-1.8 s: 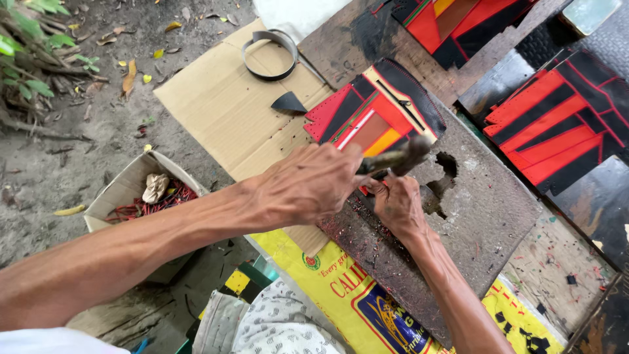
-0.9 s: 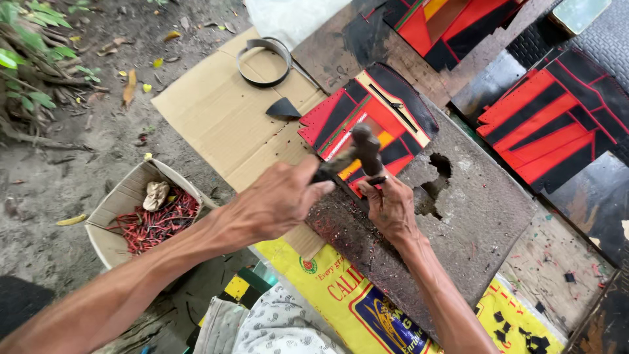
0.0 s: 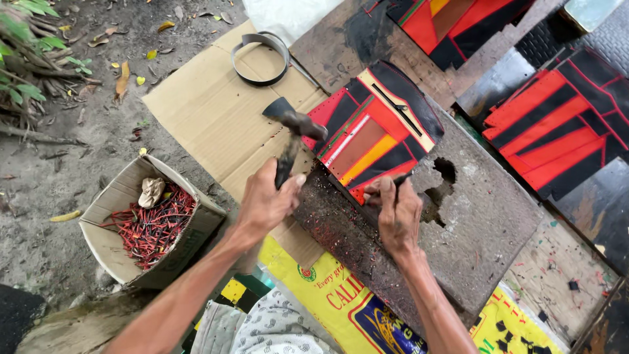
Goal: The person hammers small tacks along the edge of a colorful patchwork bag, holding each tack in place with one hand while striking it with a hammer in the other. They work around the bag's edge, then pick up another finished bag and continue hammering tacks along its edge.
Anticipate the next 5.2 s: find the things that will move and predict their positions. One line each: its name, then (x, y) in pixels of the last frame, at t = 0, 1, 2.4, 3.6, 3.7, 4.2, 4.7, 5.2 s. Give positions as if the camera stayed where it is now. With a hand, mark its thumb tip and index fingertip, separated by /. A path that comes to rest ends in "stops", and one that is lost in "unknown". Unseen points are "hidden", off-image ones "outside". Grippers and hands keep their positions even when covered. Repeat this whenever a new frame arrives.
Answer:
ball-peen hammer: (289, 155) (321, 102) (355, 115) (354, 123) (355, 120) (354, 113) (352, 114) (359, 122)
slim metal hole punch: (391, 185) (471, 217) (484, 242) (471, 266) (464, 267) (461, 257) (466, 257) (469, 244)
red and black patchwork bag panel with zipper: (374, 131) (391, 152) (424, 167) (410, 174) stops
left hand: (304, 175)/(288, 181) (323, 117)/(323, 111) (350, 138)/(349, 135) (353, 149)/(345, 138) (354, 151)/(344, 138) (356, 149)/(345, 135) (354, 150)/(344, 133) (358, 152)/(346, 140)
right hand: (385, 179)/(377, 187) (477, 207)/(467, 197) (492, 234)/(491, 224) (469, 258)/(469, 248) (470, 260)/(467, 249) (470, 251)/(453, 247) (474, 251)/(457, 252) (471, 243)/(462, 237)

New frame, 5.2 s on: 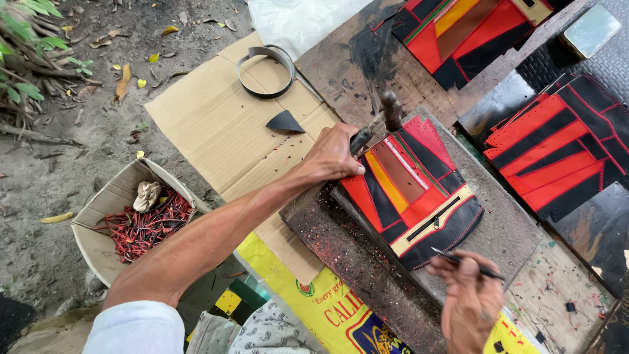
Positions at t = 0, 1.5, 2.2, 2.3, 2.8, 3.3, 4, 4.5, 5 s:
ball-peen hammer: (362, 138) (343, 120) (312, 175) (316, 184) (345, 174) (347, 186) (343, 183) (335, 174) (324, 174)
slim metal hole punch: (469, 265) (373, 179) (369, 181) (367, 181) (373, 180) (366, 186) (365, 182) (363, 179) (374, 183)
left hand: (360, 168)/(349, 154) (349, 144)/(329, 134) (316, 193)/(287, 190) (318, 199)/(293, 193) (348, 196)/(321, 194) (343, 208)/(318, 193) (342, 199)/(316, 186) (335, 196)/(302, 187) (321, 193)/(292, 188)
right hand: (471, 264)/(463, 256) (367, 176)/(367, 179) (359, 178)/(364, 180) (356, 179)/(360, 181) (364, 178)/(367, 177) (356, 182)/(359, 181) (354, 179)/(359, 181) (353, 179)/(357, 176) (364, 178)/(368, 183)

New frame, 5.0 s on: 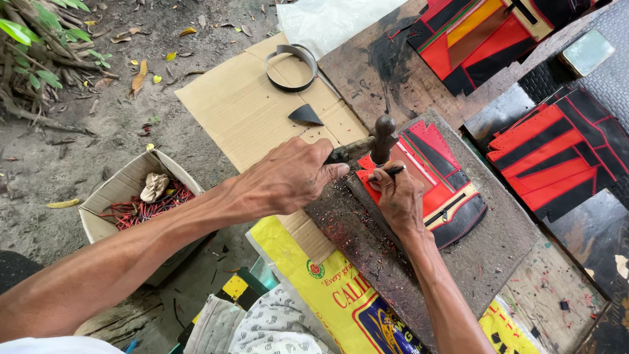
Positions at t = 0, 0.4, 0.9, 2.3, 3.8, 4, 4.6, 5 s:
ball-peen hammer: (348, 153) (351, 158) (358, 140) (363, 144) (374, 169) (345, 165) (346, 173) (345, 174)
left hand: (345, 169)/(317, 166) (343, 177)/(320, 173) (344, 158)/(338, 151) (361, 165)/(343, 155) (369, 187)/(346, 177) (340, 184)/(317, 180) (336, 193)/(322, 184) (341, 189)/(322, 185)
right hand: (378, 168)/(380, 173) (381, 168)/(382, 175) (382, 169)/(381, 175) (376, 174)/(376, 176) (373, 177)/(375, 174) (374, 176)/(378, 174) (386, 178)/(386, 183) (381, 180)/(382, 183)

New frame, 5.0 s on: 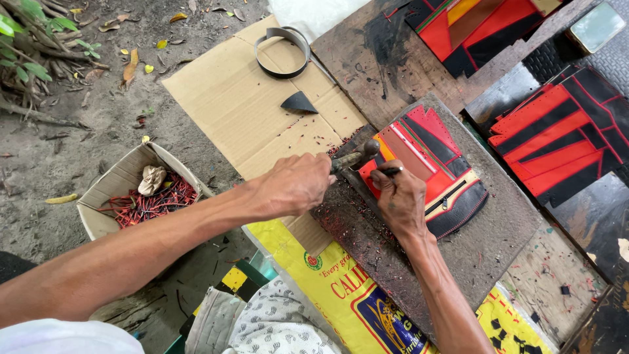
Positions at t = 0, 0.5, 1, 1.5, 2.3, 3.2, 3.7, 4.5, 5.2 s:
ball-peen hammer: (340, 163) (405, 141) (344, 167) (345, 165) (367, 153) (379, 149) (454, 105) (352, 174) (352, 172)
slim metal hole punch: (387, 171) (386, 170) (386, 169) (391, 174) (390, 174) (388, 175) (408, 174) (444, 171) (399, 183)
left hand: (337, 179)/(317, 175) (403, 165)/(384, 148) (341, 182)/(321, 174) (337, 183)/(320, 175) (355, 171)/(332, 162) (367, 170)/(348, 164) (422, 153)/(402, 145) (340, 190)/(327, 181) (340, 191)/(325, 181)
right hand: (378, 169)/(379, 171) (378, 171)/(380, 171) (377, 167)/(383, 171) (386, 172)/(386, 174) (379, 174)/(383, 175) (379, 176)/(384, 175) (378, 183)/(382, 175) (438, 161)/(432, 166) (390, 182)/(393, 182)

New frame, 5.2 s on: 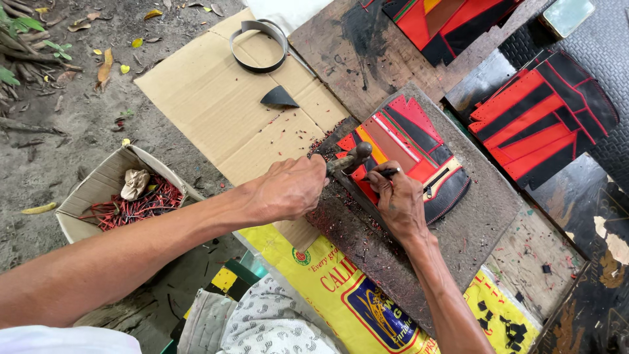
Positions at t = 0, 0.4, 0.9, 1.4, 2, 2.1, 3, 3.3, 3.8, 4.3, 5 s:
ball-peen hammer: (335, 165) (335, 165) (372, 145) (444, 110) (340, 169) (340, 170) (341, 168) (402, 151) (409, 156) (345, 176) (344, 177)
slim metal hole punch: (382, 174) (383, 174) (375, 173) (379, 172) (383, 172) (387, 169) (382, 179) (382, 181) (392, 179) (403, 177) (394, 184)
left hand: (324, 185)/(308, 176) (321, 188)/(308, 176) (356, 170)/(331, 164) (411, 163)/(389, 146) (329, 184)/(312, 179) (328, 185)/(312, 180) (334, 184)/(314, 183) (379, 177)/(357, 167) (396, 184)/(374, 168) (330, 195)/(319, 184) (331, 195)/(316, 186)
right hand: (374, 173)/(376, 173) (377, 173)/(377, 174) (366, 173)/(372, 171) (366, 178)/(369, 168) (373, 171)/(377, 174) (378, 168)/(380, 175) (372, 179)/(376, 179) (374, 180)/(376, 174) (372, 182)/(378, 181) (398, 168)/(394, 177) (384, 184)/(384, 186)

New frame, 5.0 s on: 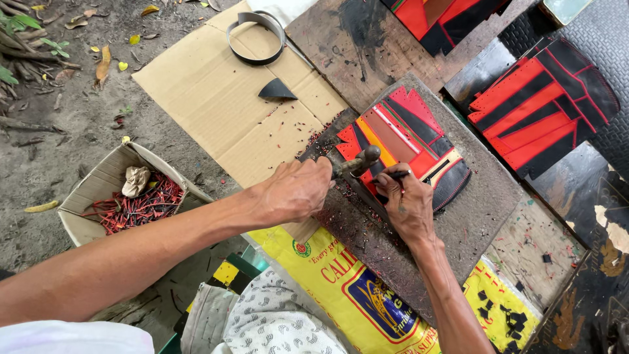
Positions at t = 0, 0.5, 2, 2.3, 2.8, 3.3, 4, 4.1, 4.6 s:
ball-peen hammer: (343, 168) (343, 168) (346, 164) (349, 174) (348, 172) (347, 172) (347, 171) (348, 171) (393, 156)
left hand: (330, 187)/(316, 178) (330, 186)/(314, 178) (339, 183)/(312, 177) (333, 187)/(320, 175) (332, 189)/(319, 176) (332, 190)/(317, 177) (333, 187)/(318, 176) (332, 189)/(317, 177) (374, 181)/(350, 172)
right hand: (383, 175)/(383, 177) (379, 175)/(383, 177) (380, 173)/(387, 176) (402, 171)/(397, 176) (391, 182)/(388, 182) (388, 182)/(389, 182) (391, 182)/(389, 182) (389, 181)/(389, 182) (381, 182)/(387, 178)

